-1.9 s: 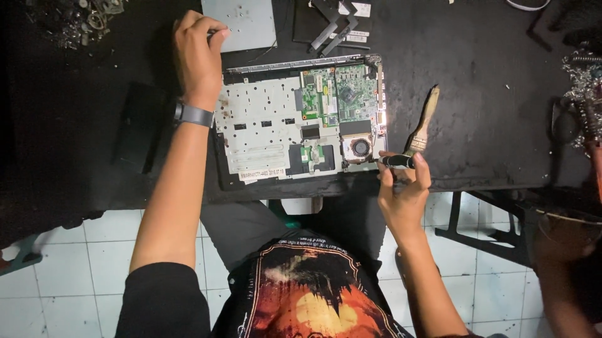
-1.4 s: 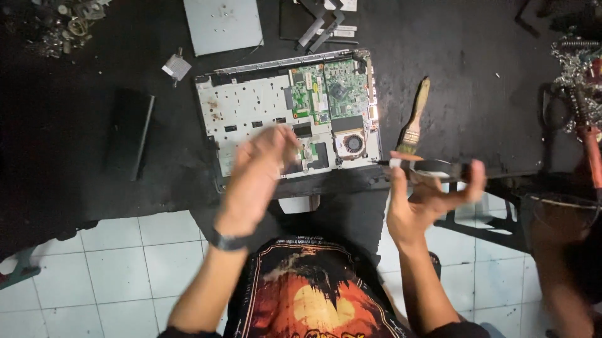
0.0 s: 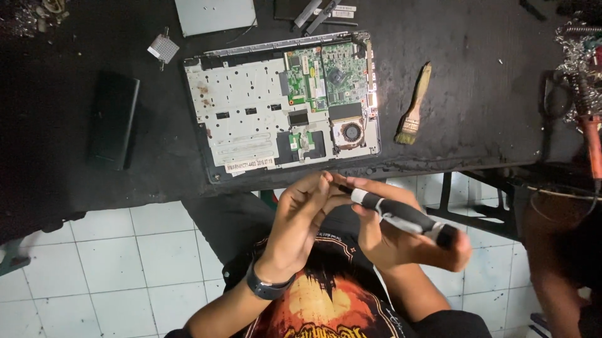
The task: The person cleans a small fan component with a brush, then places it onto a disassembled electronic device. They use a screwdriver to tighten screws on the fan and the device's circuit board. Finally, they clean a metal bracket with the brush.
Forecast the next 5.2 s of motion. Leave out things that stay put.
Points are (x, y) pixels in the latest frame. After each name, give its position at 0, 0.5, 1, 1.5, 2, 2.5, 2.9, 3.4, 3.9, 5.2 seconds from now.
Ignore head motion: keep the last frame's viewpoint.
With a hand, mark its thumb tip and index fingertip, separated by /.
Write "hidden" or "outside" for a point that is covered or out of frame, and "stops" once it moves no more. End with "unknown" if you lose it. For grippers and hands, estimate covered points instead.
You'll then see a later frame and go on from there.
black and white screwdriver: (395, 213) (412, 159) (375, 145) (354, 150) (347, 151) (345, 153) (344, 151) (346, 155) (348, 154) (355, 160)
left hand: (323, 180)/(335, 186) (297, 141)/(315, 130) (334, 133)/(335, 118) stops
right hand: (347, 195)/(371, 179) (378, 156)/(456, 145) (363, 153)/(404, 137) (342, 157)/(369, 139) (341, 156)/(358, 137) (337, 156)/(351, 145) (338, 156)/(347, 140) (339, 159)/(351, 150) (339, 156)/(356, 143) (341, 159)/(362, 147)

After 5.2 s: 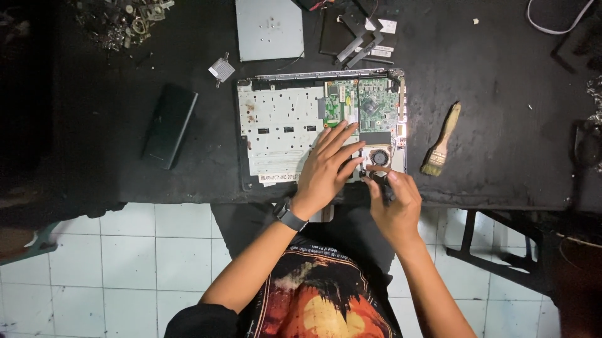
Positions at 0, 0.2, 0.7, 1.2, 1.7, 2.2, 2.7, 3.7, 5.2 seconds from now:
black and white screwdriver: (381, 182) (385, 179) (381, 178) (381, 179) (381, 178) (382, 178) (385, 187) (377, 171) (427, 157)
left hand: (364, 160)/(365, 144) (364, 160)/(365, 144) (365, 160)/(365, 144) (364, 160)/(364, 145) (364, 160)/(365, 144) (364, 160)/(364, 144) (362, 157)/(366, 139) (303, 150)/(312, 130) (270, 184)/(253, 143)
right hand: (367, 180)/(390, 170) (375, 183)/(396, 171) (369, 180)/(389, 168) (371, 181)/(393, 169) (368, 181)/(391, 170) (373, 184)/(394, 171) (367, 189)/(372, 176) (370, 174)/(380, 164) (392, 185)/(406, 162)

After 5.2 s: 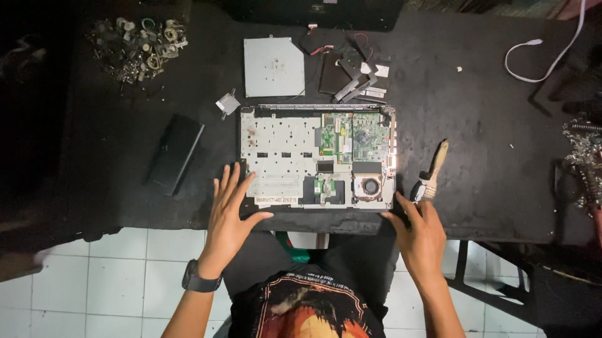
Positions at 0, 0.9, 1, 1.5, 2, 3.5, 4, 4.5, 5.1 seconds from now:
black and white screwdriver: (419, 190) (406, 199) (397, 190) (319, 56) (306, 47) (430, 212) (435, 233) (429, 246) (421, 245)
left hand: (269, 212)/(254, 172) (260, 188)/(259, 176) (273, 176)/(269, 158) (286, 167)/(282, 141) (287, 164)/(284, 143) (357, 235)/(362, 214) (361, 238)/(362, 232) (358, 237)/(356, 229) (352, 235)/(354, 228)
right hand: (386, 215)/(399, 194) (386, 221)/(437, 182) (375, 208)/(431, 166) (301, 65)/(338, 32) (289, 58)/(321, 23) (407, 214)/(475, 199) (406, 234)/(483, 223) (403, 248)/(492, 252) (398, 242)/(476, 254)

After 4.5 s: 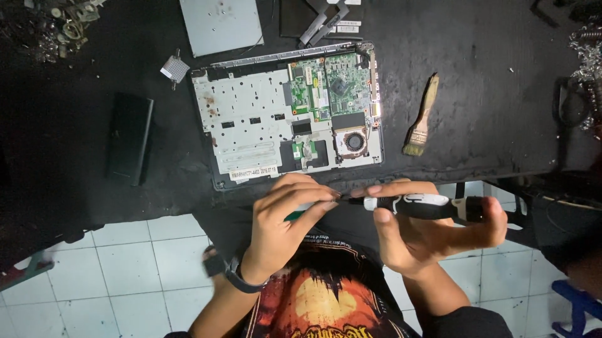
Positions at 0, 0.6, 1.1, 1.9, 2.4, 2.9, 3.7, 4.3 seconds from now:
black and white screwdriver: (414, 205) (405, 205) (370, 204) (370, 194) (374, 194) (366, 196) (364, 189) (362, 185)
left hand: (334, 204)/(332, 195) (329, 201)/(330, 194) (329, 199)/(332, 195) (327, 199)/(330, 196) (327, 199)/(331, 196) (320, 201)/(323, 195) (312, 190)/(313, 188) (307, 184)/(312, 181)
right hand: (386, 209)/(486, 204) (380, 203)/(467, 208) (349, 203)/(385, 186) (366, 203)/(398, 173) (371, 203)/(398, 180) (365, 205)/(366, 190) (365, 194)/(364, 183) (367, 189)/(364, 178)

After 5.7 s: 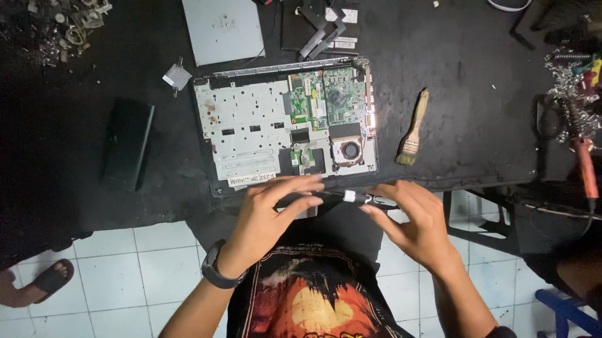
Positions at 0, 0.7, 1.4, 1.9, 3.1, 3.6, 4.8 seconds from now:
black and white screwdriver: (365, 198) (401, 95) hidden hidden hidden (396, 106) (396, 106)
bunch of dark metal brackets: (322, 36) (322, 36) (326, 10) outside (382, 124) (326, 193) (290, 163)
left hand: (318, 199)/(322, 178) (215, 238)/(193, 236) (217, 234)/(197, 232) (217, 234)/(197, 231) (214, 249)/(210, 246) (316, 221)/(312, 204) (269, 175)/(269, 169)
right hand: (362, 205)/(368, 190) (398, 96)/(407, 113) (312, 14)/outside (331, 11)/outside (391, 112)/(403, 83) (337, 195)/(344, 194) (413, 135)/(432, 144)

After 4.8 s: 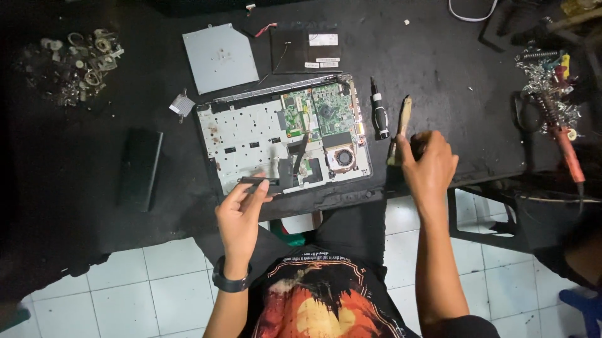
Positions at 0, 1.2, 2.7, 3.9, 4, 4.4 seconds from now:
wooden-handled paintbrush: (402, 130) (338, 175) (317, 184) (296, 180) (310, 176) (324, 157)
bunch of dark metal brackets: (285, 172) (268, 172) (264, 164) (262, 166) (262, 167) (267, 171)
left hand: (266, 184)/(266, 179) (251, 183)/(232, 180) (270, 181)/(266, 189) (270, 184)/(251, 184) (262, 185)/(253, 178) (264, 190)/(262, 191)
right hand: (398, 138)/(417, 144) (333, 173)/(331, 168) (313, 184)/(311, 179) (291, 178)/(289, 172) (305, 174)/(304, 169) (319, 153)/(316, 153)

